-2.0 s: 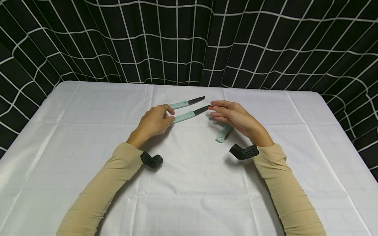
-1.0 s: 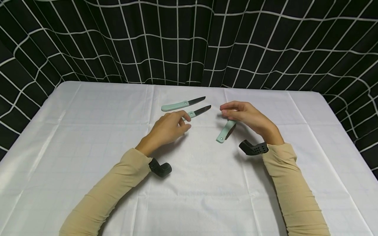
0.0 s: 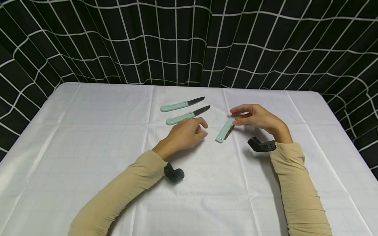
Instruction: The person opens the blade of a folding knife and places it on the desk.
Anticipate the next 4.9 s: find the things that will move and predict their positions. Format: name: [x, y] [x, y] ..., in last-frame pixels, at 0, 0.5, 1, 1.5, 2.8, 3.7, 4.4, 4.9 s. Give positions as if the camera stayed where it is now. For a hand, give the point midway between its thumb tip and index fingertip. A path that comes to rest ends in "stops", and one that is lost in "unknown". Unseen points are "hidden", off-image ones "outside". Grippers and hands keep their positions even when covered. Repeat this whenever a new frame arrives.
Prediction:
mint green folding knife: [224, 130] [225, 130] [223, 133] [223, 131] [213, 115] [205, 116] [200, 129] [200, 127]
left hand: [213, 129] [221, 134] [223, 139] [223, 137] [214, 125] [207, 124] [208, 119] [204, 119]
right hand: [236, 117] [236, 121] [232, 124] [232, 121] [225, 105] [216, 110] [209, 119] [209, 117]

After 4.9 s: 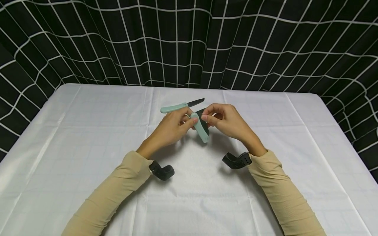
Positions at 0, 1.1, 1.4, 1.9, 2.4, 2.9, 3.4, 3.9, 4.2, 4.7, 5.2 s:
left hand: [204, 121] [204, 123] [203, 123] [199, 122] [201, 127] [201, 127] [198, 122] [193, 121] [195, 126] [195, 131] [195, 126]
right hand: [209, 118] [206, 122] [208, 120] [213, 117] [210, 123] [210, 121] [215, 113] [214, 114] [213, 117] [211, 119] [214, 114]

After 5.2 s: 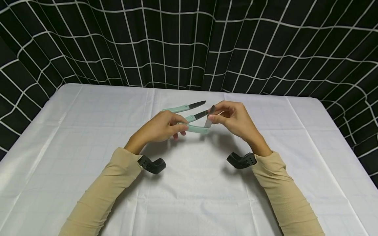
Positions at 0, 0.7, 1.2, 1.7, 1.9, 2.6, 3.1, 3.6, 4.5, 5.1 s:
mint green folding knife: [198, 130] [202, 115] [201, 120] [198, 127] [198, 124] [199, 119] [201, 108] [200, 111] [200, 129] [200, 133]
left hand: [197, 128] [197, 115] [200, 122] [196, 129] [196, 128] [198, 120] [198, 111] [198, 115] [194, 132] [193, 136]
right hand: [215, 117] [227, 101] [224, 105] [220, 114] [220, 114] [223, 109] [228, 100] [225, 105] [227, 119] [225, 121]

